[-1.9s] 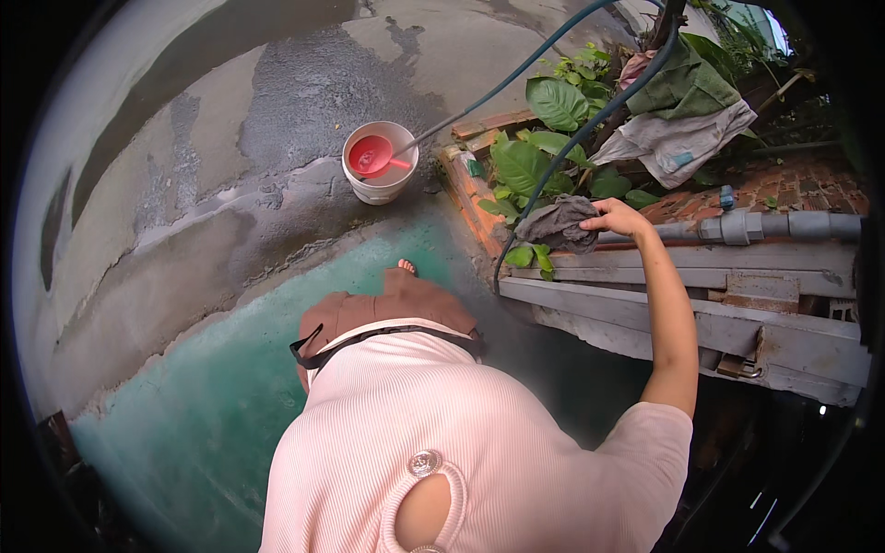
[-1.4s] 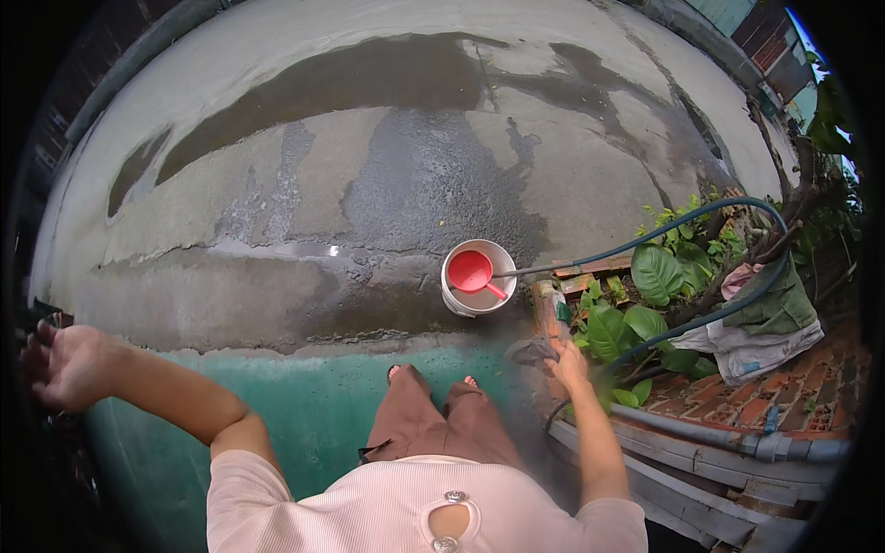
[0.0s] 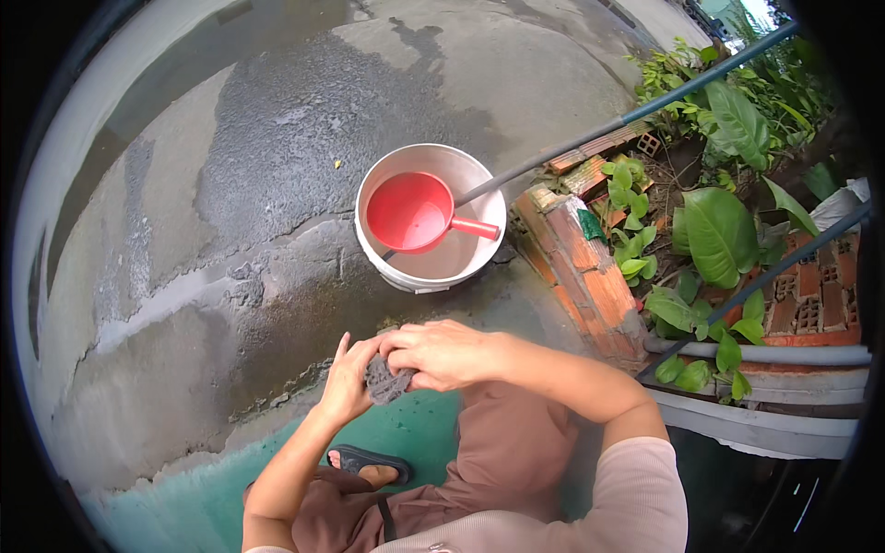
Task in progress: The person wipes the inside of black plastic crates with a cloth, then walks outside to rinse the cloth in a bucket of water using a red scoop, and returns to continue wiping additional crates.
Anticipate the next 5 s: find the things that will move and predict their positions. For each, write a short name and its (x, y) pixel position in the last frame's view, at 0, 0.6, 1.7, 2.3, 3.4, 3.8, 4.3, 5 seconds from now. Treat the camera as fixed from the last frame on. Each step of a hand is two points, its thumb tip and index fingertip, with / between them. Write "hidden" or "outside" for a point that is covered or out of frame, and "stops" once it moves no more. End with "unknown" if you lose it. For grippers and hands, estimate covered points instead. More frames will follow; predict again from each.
grey cloth: (387, 379) (289, 387) (247, 361) (284, 293) (228, 320) (233, 307) (290, 283) (293, 298)
red plastic scoop: (411, 213) (420, 210) (389, 152) (329, 296) (310, 305) stops
left hand: (395, 384)/(387, 340) (288, 389)/(286, 376) (225, 350)/(213, 340) (267, 279)/(267, 277) (218, 314)/(225, 295) (231, 309)/(234, 299) (262, 303)/(262, 297) (281, 289)/(282, 288)
right hand: (415, 389)/(400, 371) (416, 203)/(416, 199) (448, 142)/(450, 142) (353, 289)/(357, 287) (223, 314)/(223, 302) (224, 308)/(222, 298) (316, 251)/(328, 254) (297, 317)/(294, 297)

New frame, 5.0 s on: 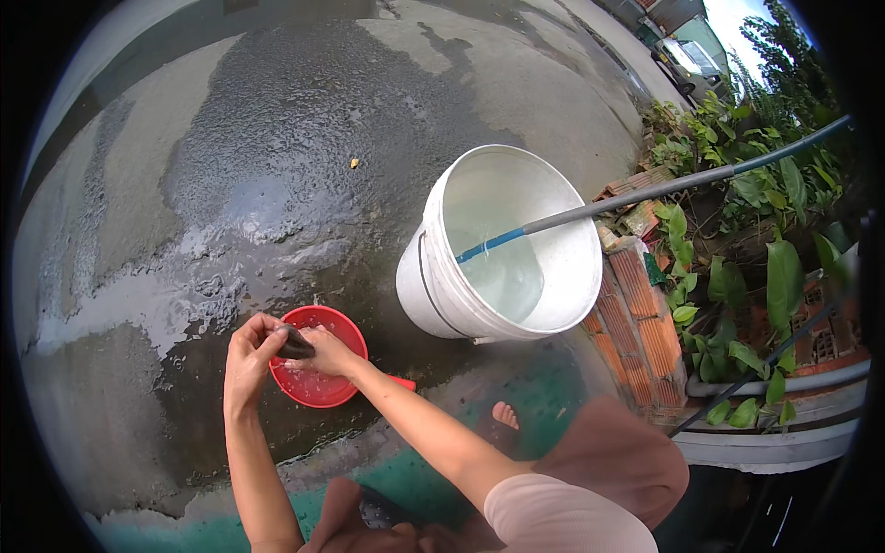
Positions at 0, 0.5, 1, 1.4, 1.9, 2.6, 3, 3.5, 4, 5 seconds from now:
grey cloth: (295, 344) (186, 326) (235, 335) (292, 343) (309, 366) (227, 317) (203, 359) (278, 347) (315, 365) hidden
left hand: (284, 332)/(284, 330) (178, 313)/(190, 293) (211, 320)/(222, 326) (295, 354)/(280, 343) (311, 353)/(304, 347) (214, 336)/(224, 317) (193, 346)/(218, 327) (248, 353)/(259, 366) (294, 355)/(276, 337) (205, 328)/(209, 304)
right hand: (295, 369)/(290, 340) (159, 324)/(158, 299) (236, 272)/(232, 298) (308, 338)/(314, 330) (320, 374)/(308, 351) (209, 308)/(220, 270) (176, 361)/(172, 350) (270, 313)/(263, 321) (328, 369)/(327, 357) (212, 289)/(213, 273)

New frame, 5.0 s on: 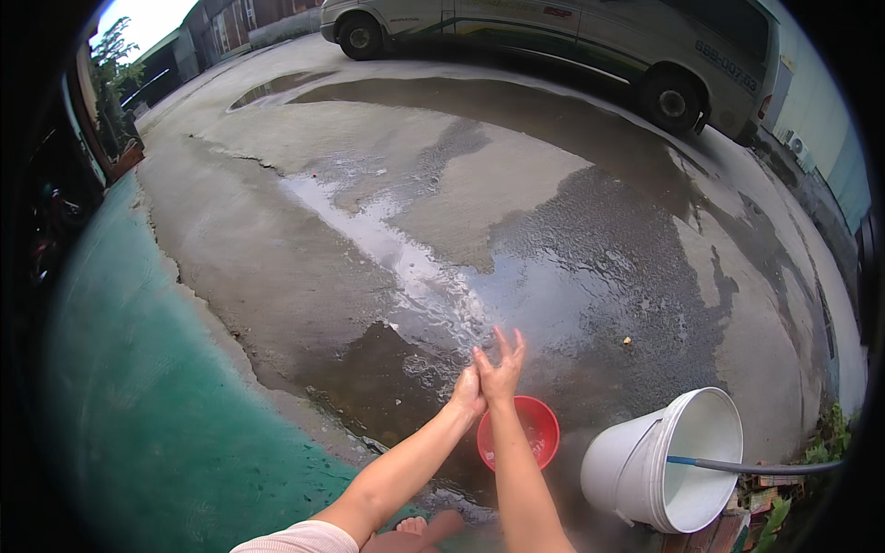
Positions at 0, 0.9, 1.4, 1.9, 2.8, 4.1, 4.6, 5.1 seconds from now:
grey cloth: hidden hidden (468, 408) (415, 409) (423, 423) (433, 450) (450, 376) (512, 404)
red plastic scoop: (520, 434) (520, 434) (520, 434) (515, 435) (729, 405) (674, 467) (707, 408) (504, 405)
left hand: (481, 353)/(493, 343) (463, 360)/(474, 370) (463, 394)/(454, 407) (405, 394)/(402, 410) (420, 402)/(430, 420) (428, 429)/(440, 449) (442, 357)/(446, 355) (504, 391)/(504, 388)
right hand: (509, 340)/(513, 330) (464, 351)/(451, 354) (482, 395)/(476, 388) (535, 462)/(552, 458) (764, 418)/(777, 380) (693, 484)/(697, 472) (737, 443)/(743, 426) (522, 436)/(536, 426)

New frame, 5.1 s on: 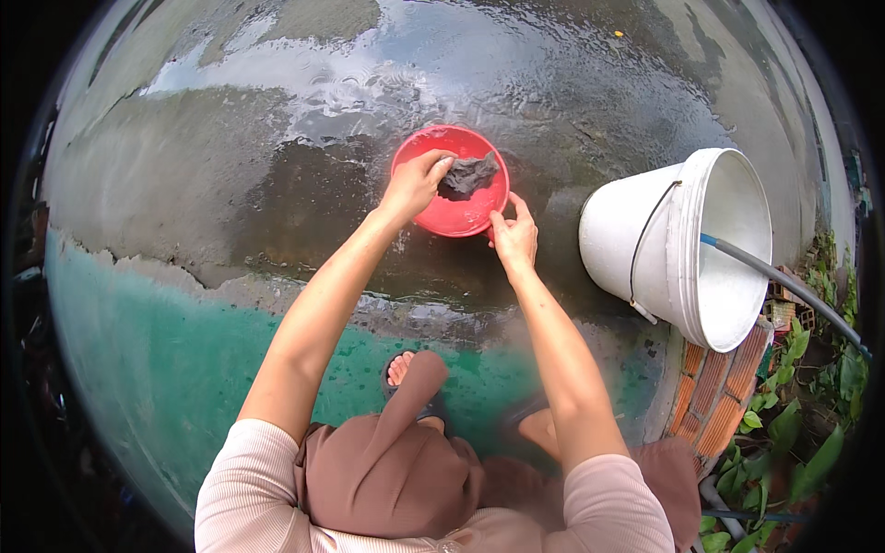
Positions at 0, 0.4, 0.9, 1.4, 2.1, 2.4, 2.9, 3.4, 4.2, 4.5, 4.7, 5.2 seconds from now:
grey cloth: (467, 176) (447, 178) (450, 200) (440, 187) (430, 178) (439, 176) (453, 192) (437, 191) (437, 189) (450, 200) (441, 177) (454, 185)
left hand: (450, 162)/(451, 157) (442, 192)/(447, 186) (451, 175)/(462, 178) (428, 170)/(434, 173) (428, 173)/(437, 181) (436, 173)/(433, 172) (443, 171)/(458, 173) (421, 176)/(440, 175) (421, 171)/(441, 176) (446, 176)/(460, 180) (430, 165)/(446, 174) (437, 164)/(446, 167)
right hand: (495, 214)/(511, 196) (465, 194)/(467, 173) (456, 164)/(462, 172) (455, 194)/(473, 180) (437, 171)/(443, 183) (467, 186)/(473, 184) (444, 160)/(452, 173) (452, 185)/(462, 181) (449, 175)/(454, 180) (439, 160)/(451, 171) (430, 169)/(437, 186) (459, 205)/(461, 172)

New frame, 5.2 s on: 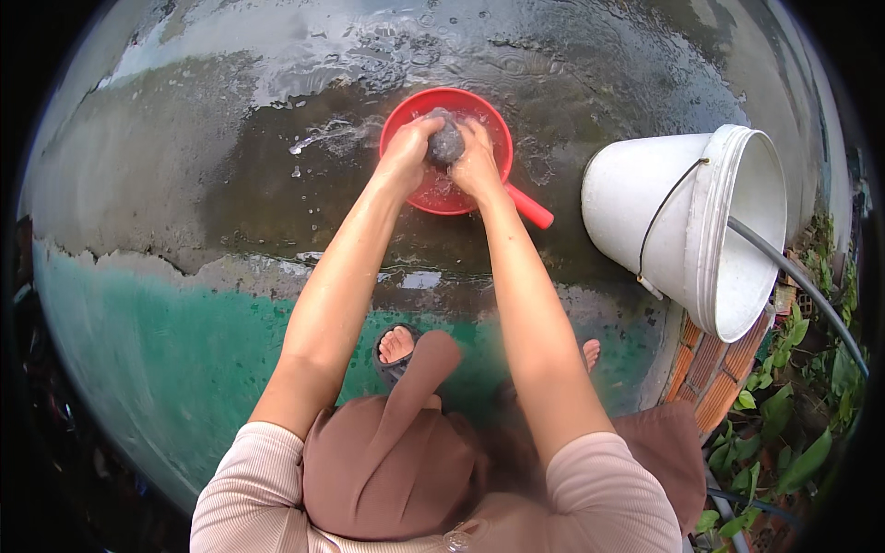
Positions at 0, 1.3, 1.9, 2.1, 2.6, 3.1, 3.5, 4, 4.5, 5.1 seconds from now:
grey cloth: (442, 141) (448, 141) (347, 118) (376, 88) (280, 137) (300, 105) (438, 134) (419, 150) (328, 146) (309, 111)
left hand: (423, 118)/(432, 121) (433, 146)/(427, 133) (323, 91)/(372, 70) (337, 84)/(374, 74) (282, 120)/(302, 95) (299, 96)/(300, 96) (380, 119)/(366, 106) (407, 127)/(443, 145) (328, 106)/(354, 86) (303, 97)/(322, 105)
right hand: (449, 164)/(450, 126) (471, 149)/(475, 139) (296, 158)/(309, 118) (344, 57)/(370, 31) (276, 136)/(273, 102) (304, 41)/(293, 67) (464, 93)/(453, 104) (404, 163)/(407, 140) (322, 125)/(330, 93) (314, 46)/(302, 85)

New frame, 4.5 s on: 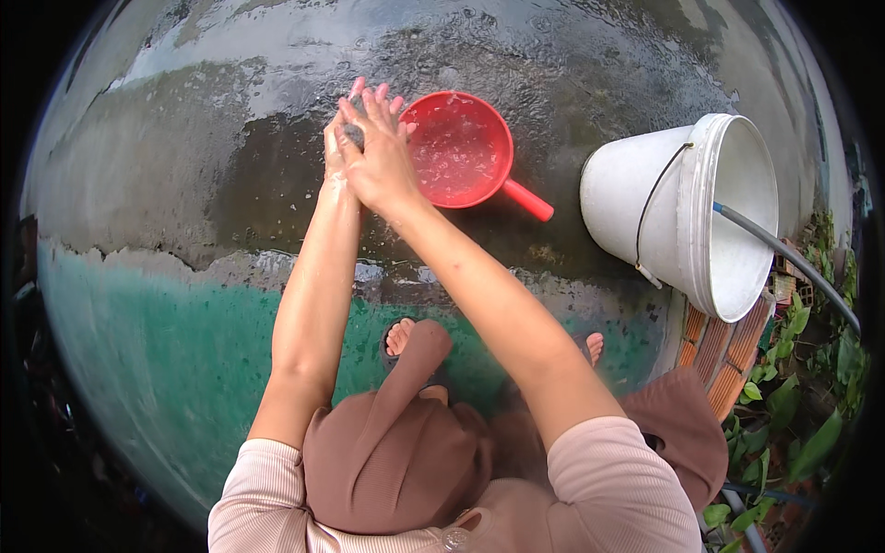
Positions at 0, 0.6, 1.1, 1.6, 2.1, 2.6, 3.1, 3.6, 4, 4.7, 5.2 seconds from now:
grey cloth: (355, 135) (340, 102) (366, 143) (312, 129) (281, 145) (192, 207) hidden hidden hidden hidden (129, 510)
red plastic scoop: (454, 149) (454, 149) (454, 149) (454, 149) (635, 59) (781, 149) (761, 213) (761, 213) hidden hidden hidden
left hand: (358, 98)/(382, 83) (334, 90)/(350, 100) (359, 129)/(365, 144) (310, 116)/(306, 134) (246, 135)/(259, 150) (121, 143)/(172, 231) unknown
right hand: (353, 115)/(361, 87) (351, 41)/(337, 76) (401, 108)/(384, 118) (486, 150)/(531, 133) (590, 97)/(573, 97) (769, 243)/(750, 238) unknown

